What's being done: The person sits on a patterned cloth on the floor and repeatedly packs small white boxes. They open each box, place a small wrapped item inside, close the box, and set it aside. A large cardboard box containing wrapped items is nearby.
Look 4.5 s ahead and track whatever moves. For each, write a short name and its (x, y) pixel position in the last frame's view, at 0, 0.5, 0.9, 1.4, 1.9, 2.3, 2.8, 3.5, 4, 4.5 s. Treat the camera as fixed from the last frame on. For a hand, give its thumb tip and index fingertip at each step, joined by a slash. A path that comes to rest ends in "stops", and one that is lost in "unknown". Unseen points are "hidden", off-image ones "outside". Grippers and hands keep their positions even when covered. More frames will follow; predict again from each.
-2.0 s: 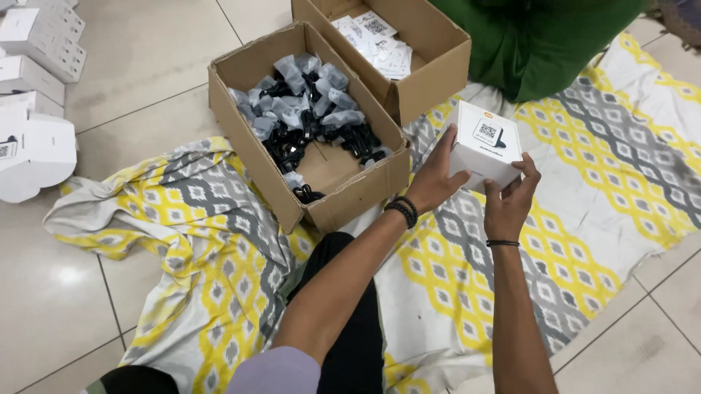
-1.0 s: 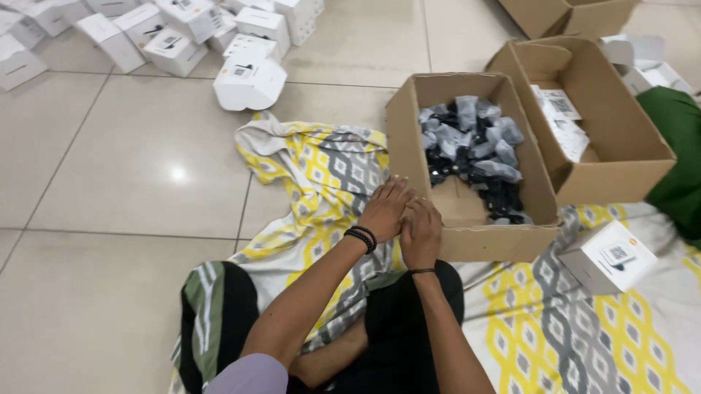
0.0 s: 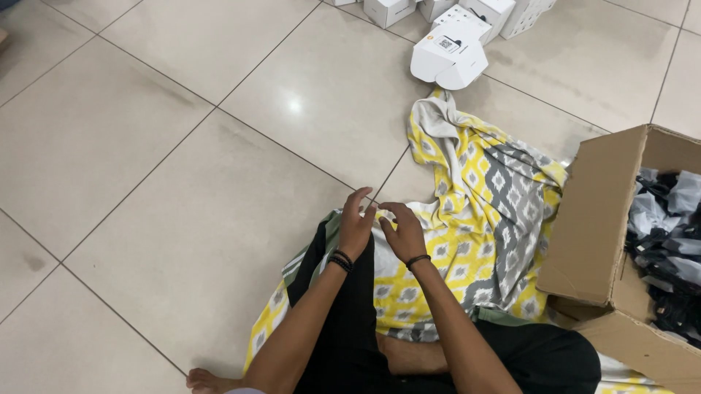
small white product box: hidden hidden hidden (303, 193) (429, 194) (475, 242) (464, 243) (453, 230) (458, 239) (472, 262)
white cardboard insert: hidden hidden hidden hidden hidden hidden hidden hidden (460, 240) (481, 264)
left hand: (374, 206)/(370, 189) (260, 199)/(265, 190) (241, 208)/(244, 200) (290, 197)/(269, 191) (408, 191)/(406, 164) (456, 236)/(457, 209) (458, 288)/(454, 281) (434, 253)/(435, 260) (433, 209)/(451, 212) (472, 269)/(475, 257)
right hand: (381, 220)/(381, 206) (293, 200)/(287, 187) (285, 216)/(283, 202) (296, 197)/(321, 180) (442, 229)/(475, 215) (470, 299)/(472, 292) (490, 261)/(511, 255) (449, 285)/(460, 260) (444, 283)/(448, 257) (450, 305)/(462, 284)

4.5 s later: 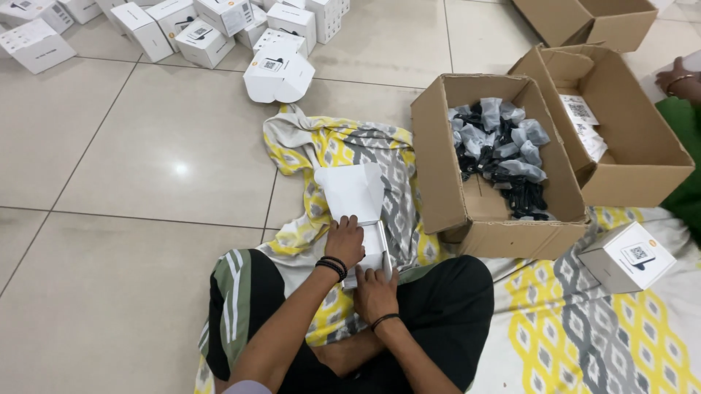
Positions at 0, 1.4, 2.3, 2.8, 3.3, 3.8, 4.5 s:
white cardboard insert: (367, 241) (308, 224) (298, 231) stops
coiled black cable: hidden hidden (511, 181) (524, 180) (524, 187) (393, 228) (363, 244)
plastic-wrapped adapter: hidden hidden hidden hidden (489, 181) (344, 257) (357, 264)
left hand: (360, 249)/(358, 238) (319, 236)/(307, 219) (472, 179)/(471, 182) (450, 198)/(452, 196) (482, 182)/(476, 178) (352, 264)/(352, 258) (354, 268)/(349, 240)
right hand: (357, 290)/(359, 266) (485, 191)/(491, 184) (516, 189)/(520, 184) (526, 185)/(532, 183) (528, 190)/(534, 187) (403, 238)/(402, 226) (357, 280)/(357, 267)

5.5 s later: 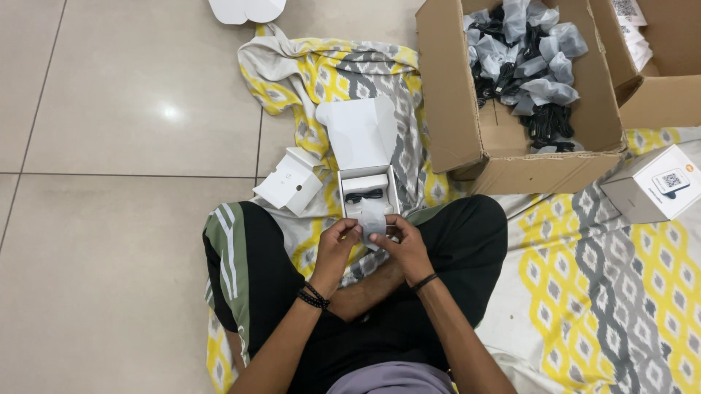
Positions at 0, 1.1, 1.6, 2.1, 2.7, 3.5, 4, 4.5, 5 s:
white cardboard insert: (289, 182) (289, 182) (289, 182) (289, 182) (289, 182) (353, 186) (368, 190) (364, 191) (364, 180)
plastic-wrapped adapter: (372, 224) (364, 226) (369, 207) (368, 193) (356, 197) hidden hidden hidden hidden
left hand: (360, 230)/(364, 227) (356, 208)/(355, 204) (349, 202)/(350, 188) (350, 206)/(351, 177) (329, 215)/(308, 189) (321, 209)/(321, 188) (339, 204)/(343, 188) (346, 208)/(340, 198) (348, 198)/(343, 160)
right hand: (373, 237)/(375, 224) (371, 245)/(371, 229) (371, 204)/(376, 208) (367, 188)/(369, 196) (349, 199)/(349, 185) (381, 196)/(384, 171) (393, 198)/(397, 179) (387, 206)/(393, 186) (387, 215)/(388, 177)

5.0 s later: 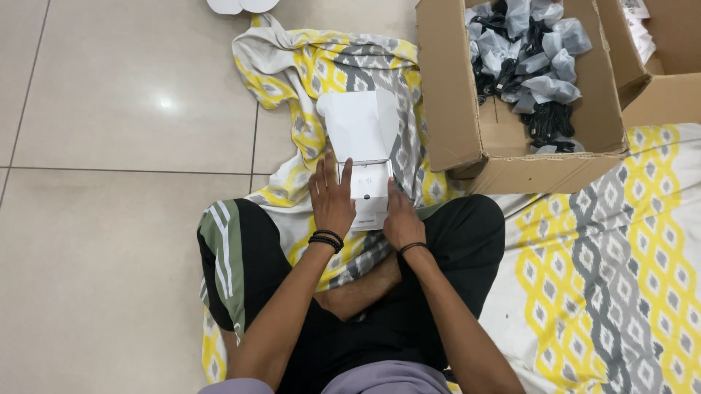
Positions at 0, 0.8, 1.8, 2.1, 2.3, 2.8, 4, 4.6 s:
small white product box: (366, 194) (368, 187) (368, 199) (369, 185) (371, 195) (410, 187) hidden hidden
small white product box: hidden hidden hidden hidden (192, 184) (192, 184) (192, 184) (221, 159)
white cardboard insert: (369, 182) (365, 200) hidden hidden hidden hidden hidden hidden
left hand: (353, 201)/(348, 162) (305, 150)/(336, 149) (349, 208)/(328, 186) (336, 197)/(336, 185) (331, 190)/(335, 179) (391, 209)/(368, 175) (226, 206)/(200, 186) (185, 175)/(178, 164)
right hand: (392, 217)/(393, 179) (432, 143)/(390, 147) (383, 198)/(393, 177) (410, 190)/(394, 176) (409, 185)/(395, 174) (432, 214)/(454, 172) (285, 171)/(281, 161) (268, 170)/(270, 165)

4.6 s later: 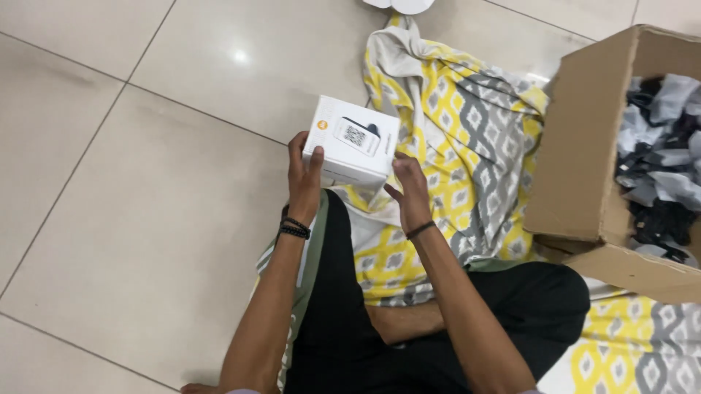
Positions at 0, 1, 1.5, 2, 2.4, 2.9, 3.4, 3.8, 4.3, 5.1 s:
small white product box: (350, 142) (487, 202) (487, 215) (473, 221) (466, 221) (478, 230) (473, 222) stops
white cardboard insert: hidden hidden hidden (468, 214) (473, 216) (502, 224) (403, 170) (395, 172) stops
coiled black cable: hidden hidden hidden hidden hidden hidden hidden hidden (640, 197) (485, 199)
left hand: (321, 147)/(311, 132) (472, 247)/(491, 226) (501, 222)/(501, 216) (504, 180)/(507, 176) (465, 219)/(468, 205) (494, 229)/(495, 204) (407, 181)/(393, 162) (509, 197)/(506, 173) (635, 219)/(633, 190) (504, 209)/(506, 214)
right hand: (390, 168)/(389, 163) (482, 265)/(486, 241) (477, 244)/(483, 228) (462, 256)/(465, 242) (465, 263)/(469, 249) (466, 265)/(472, 255) (502, 261)/(513, 253) (592, 198)/(599, 183) (672, 207)/(681, 197) (568, 179)/(575, 188)

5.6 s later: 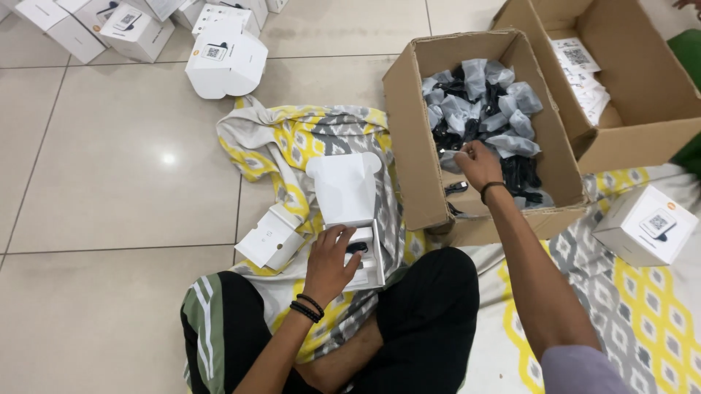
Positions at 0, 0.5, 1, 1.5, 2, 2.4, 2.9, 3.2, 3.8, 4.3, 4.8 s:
small white product box: (355, 254) (355, 254) (355, 254) (355, 254) (351, 250) (347, 253) (346, 261) (340, 270) (340, 270) (350, 256) (353, 247)
white cardboard insert: (271, 239) (271, 239) (271, 239) (271, 239) (271, 239) (271, 239) (271, 239) (276, 239) (347, 242) (355, 245) (356, 232)
plastic-wrapped adapter: (452, 161) (414, 282) (359, 302) (361, 285) (351, 250) (350, 244) (350, 247) (353, 255) hidden hidden hidden
left hand: (360, 254)/(352, 229) (405, 288)/(405, 278) (361, 285)/(361, 282) (343, 282)/(344, 279) (336, 272)/(329, 240) (334, 276)/(327, 241) (335, 286)/(331, 252) (283, 270)/(246, 257) (306, 274)/(306, 249) (332, 272)/(328, 255) (346, 251)/(324, 213)
right hand: (458, 155)/(463, 154) (432, 269)/(426, 244) (369, 324)/(368, 302) (365, 293)/(365, 277) (352, 247)/(354, 252) (353, 239)/(353, 244) (355, 247)/(359, 238) (307, 236)/(306, 220) (364, 256)/(369, 238) (376, 263)/(380, 244) (374, 259)/(382, 231)

